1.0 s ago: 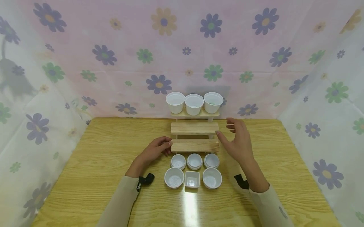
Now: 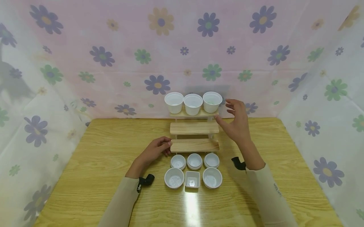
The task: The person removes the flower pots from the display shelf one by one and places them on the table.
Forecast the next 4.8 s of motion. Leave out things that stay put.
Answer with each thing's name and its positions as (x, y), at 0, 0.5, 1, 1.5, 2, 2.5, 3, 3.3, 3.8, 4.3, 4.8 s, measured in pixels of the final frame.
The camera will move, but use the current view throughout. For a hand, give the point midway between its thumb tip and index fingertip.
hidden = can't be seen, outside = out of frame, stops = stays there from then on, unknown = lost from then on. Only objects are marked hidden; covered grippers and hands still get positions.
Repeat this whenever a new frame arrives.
white plastic flower pot: (212, 102) (212, 102) (212, 101) (212, 101) (216, 102) (220, 106) (221, 116) (222, 123) (225, 131) (227, 138) (229, 145)
right hand: (217, 109) (212, 101) (210, 100) (210, 99) (213, 100) (217, 104) (218, 114) (217, 120) (220, 130) (222, 137) (225, 146)

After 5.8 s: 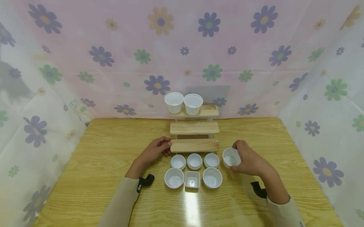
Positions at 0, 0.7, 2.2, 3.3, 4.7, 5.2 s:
white plastic flower pot: (193, 103) (193, 103) (193, 103) (193, 103) (201, 106) (212, 115)
right hand: (227, 159) (226, 159) (213, 114) (188, 99) (195, 104) (204, 112)

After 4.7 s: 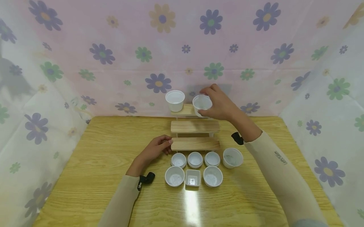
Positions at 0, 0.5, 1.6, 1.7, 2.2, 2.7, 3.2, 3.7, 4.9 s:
white plastic flower pot: (202, 105) (213, 113) (237, 134) (239, 136) (248, 143) (254, 152) (253, 158) stops
right hand: (196, 103) (205, 111) (229, 132) (231, 134) (241, 141) (246, 150) (245, 159) (246, 159) (222, 121)

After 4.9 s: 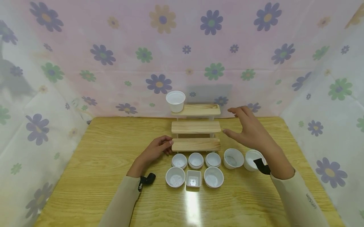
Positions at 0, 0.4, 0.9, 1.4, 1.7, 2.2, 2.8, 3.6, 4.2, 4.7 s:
white plastic flower pot: (176, 101) (176, 101) (176, 101) (176, 101) (176, 100) (175, 100) (176, 101) (187, 103) (208, 112) (226, 121)
right hand: (223, 121) (208, 109) (191, 102) (178, 99) (171, 98) (165, 99) (168, 98) (179, 102) (199, 110) (218, 119)

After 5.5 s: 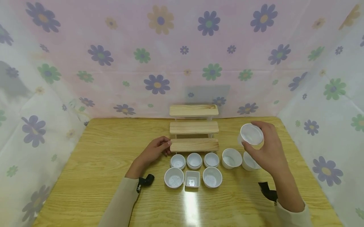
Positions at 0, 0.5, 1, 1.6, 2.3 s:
white plastic flower pot: (251, 136) (265, 142) (272, 147) (274, 156) (272, 159)
right hand: (244, 134) (258, 139) (266, 144) (267, 153) (265, 157)

